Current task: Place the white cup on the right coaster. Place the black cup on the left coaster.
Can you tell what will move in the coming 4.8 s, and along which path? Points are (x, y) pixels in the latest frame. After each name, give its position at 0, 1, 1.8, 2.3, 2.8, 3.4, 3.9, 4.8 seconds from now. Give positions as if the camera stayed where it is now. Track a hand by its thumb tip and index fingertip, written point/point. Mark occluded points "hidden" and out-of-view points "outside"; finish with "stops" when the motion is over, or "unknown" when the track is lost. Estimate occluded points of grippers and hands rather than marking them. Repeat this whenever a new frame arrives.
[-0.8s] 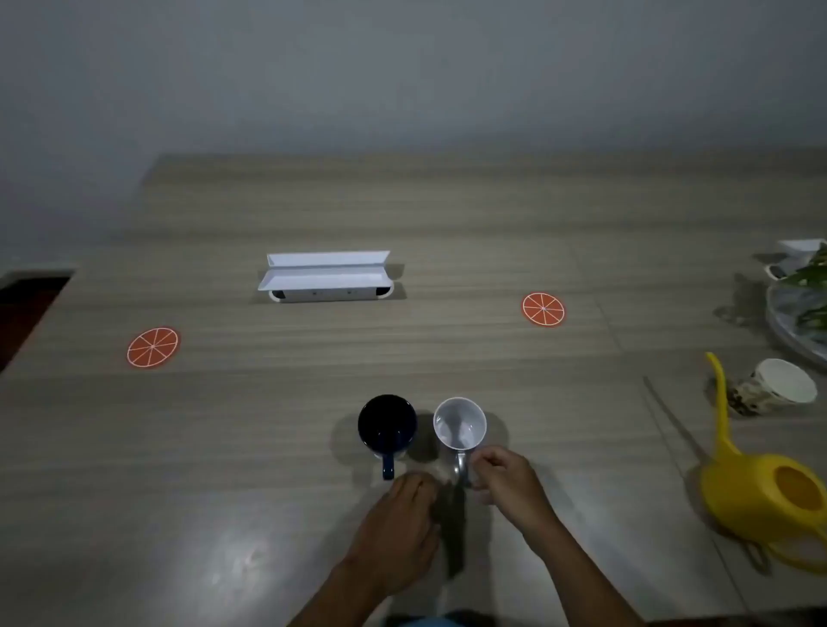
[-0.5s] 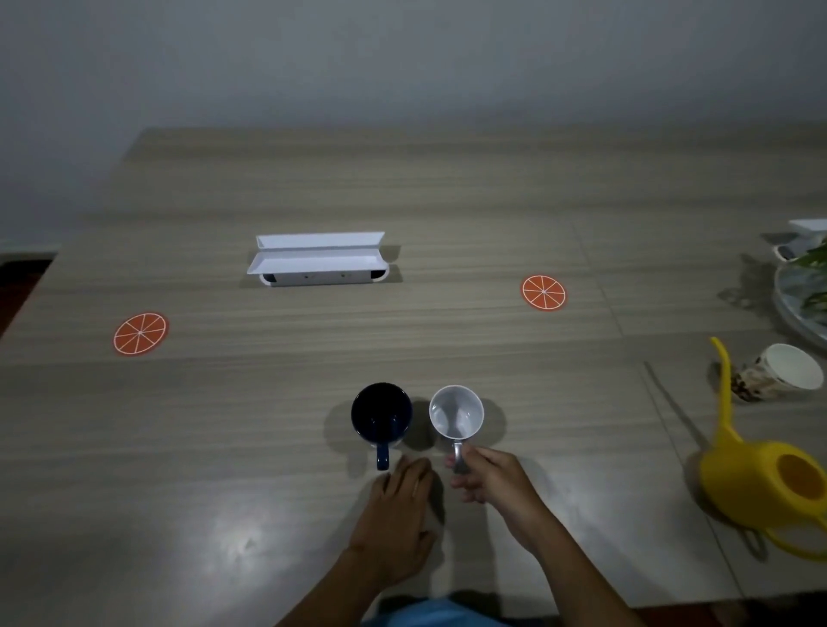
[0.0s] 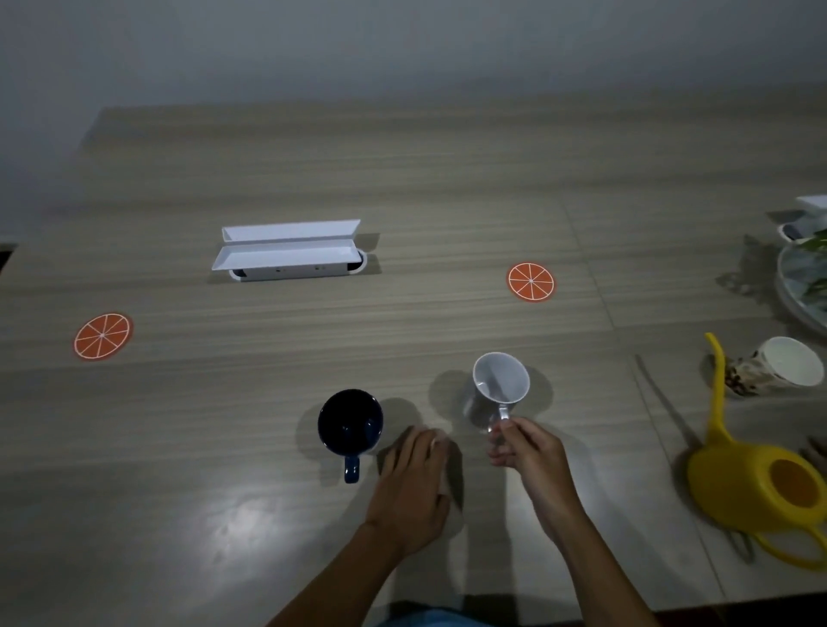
white cup: (499, 385) (549, 263) stops
black cup: (351, 427) (351, 427) (351, 427) (351, 427) (351, 427) (351, 427) (351, 425) (311, 432)
left hand: (447, 494)/(445, 435) (488, 392)/(449, 353) (488, 391)/(449, 353) (486, 391)/(449, 354) (471, 413)/(447, 373) (368, 520)/(372, 478) (349, 483)/(349, 476) (288, 468)/(299, 493)
right hand: (503, 425)/(490, 432) (552, 284)/(542, 287) (550, 282)/(540, 282) (546, 294)/(543, 287) (515, 407)/(515, 386) (444, 487)/(477, 439) (441, 486)/(476, 443) (378, 496)/(403, 445)

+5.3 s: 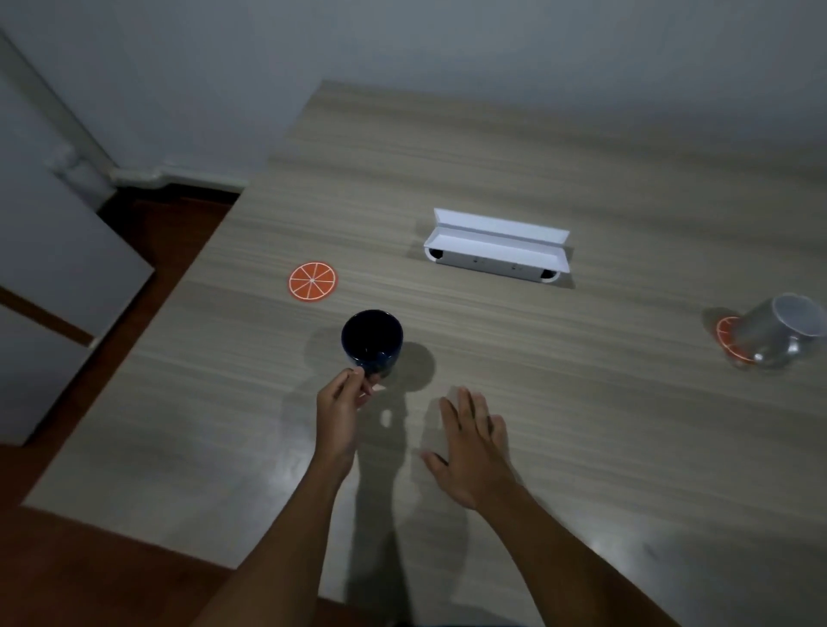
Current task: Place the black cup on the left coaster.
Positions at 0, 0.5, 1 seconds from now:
black cup: (373, 343) (305, 275) (300, 250)
left hand: (360, 373)/(367, 394) (295, 299)/(299, 313) (289, 274)/(292, 280)
right hand: (423, 445)/(446, 394) (389, 438)/(419, 387) (388, 439)/(417, 390)

